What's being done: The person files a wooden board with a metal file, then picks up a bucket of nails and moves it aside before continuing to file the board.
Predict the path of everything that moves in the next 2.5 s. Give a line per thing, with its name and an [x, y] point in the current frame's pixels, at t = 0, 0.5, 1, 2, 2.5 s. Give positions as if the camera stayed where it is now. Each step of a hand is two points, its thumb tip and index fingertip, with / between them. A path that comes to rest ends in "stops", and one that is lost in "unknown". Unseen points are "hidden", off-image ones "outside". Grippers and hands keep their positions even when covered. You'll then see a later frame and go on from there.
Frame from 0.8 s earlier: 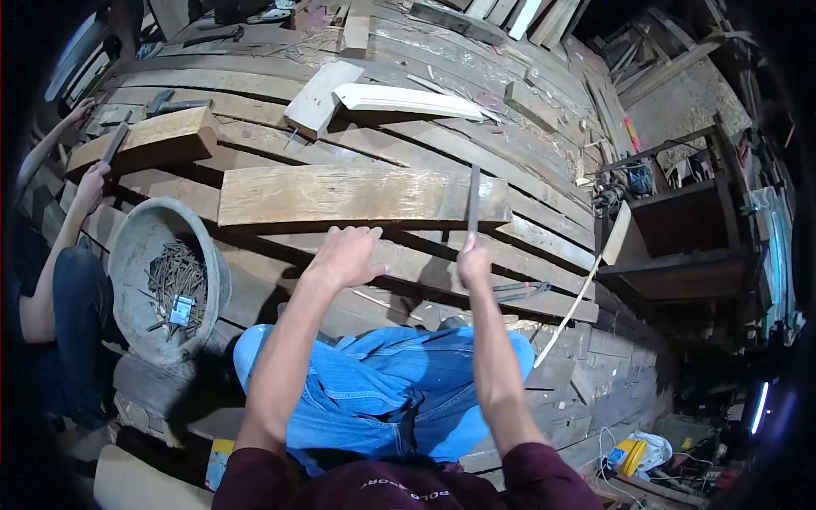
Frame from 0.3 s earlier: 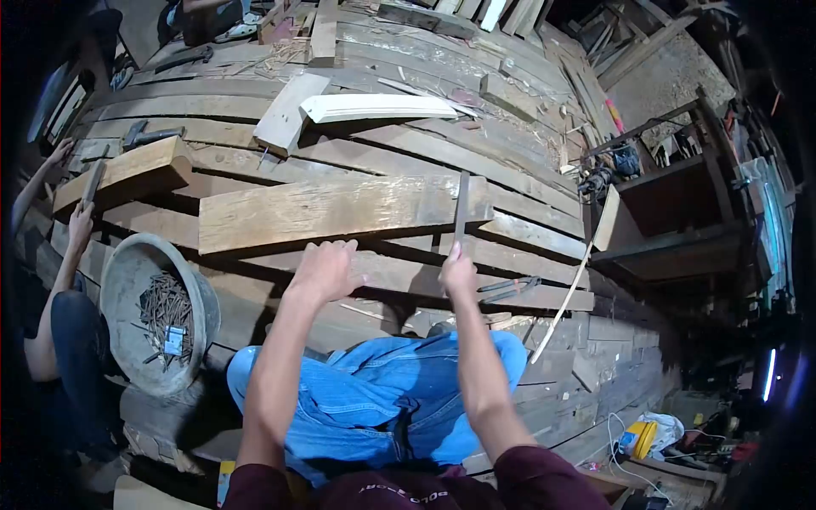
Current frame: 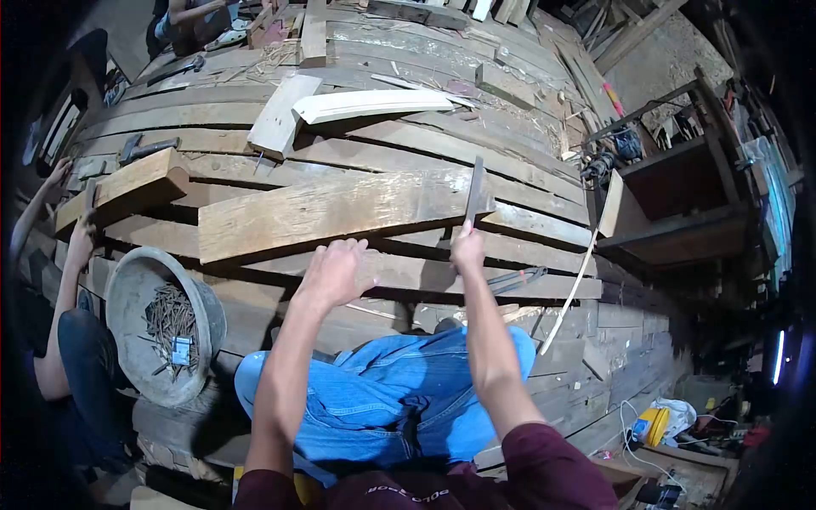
flat metal file: [473, 196] [467, 214] [479, 208] [484, 221] [488, 212]
left hand: [373, 281]/[361, 246] [387, 272]/[375, 222] [389, 269]/[379, 220] [390, 274]/[379, 225] [386, 279]/[374, 234]
right hand: [466, 221]/[459, 241] [454, 247]/[451, 260] [472, 235]/[454, 257] [468, 244]/[454, 261] [479, 229]/[458, 247]

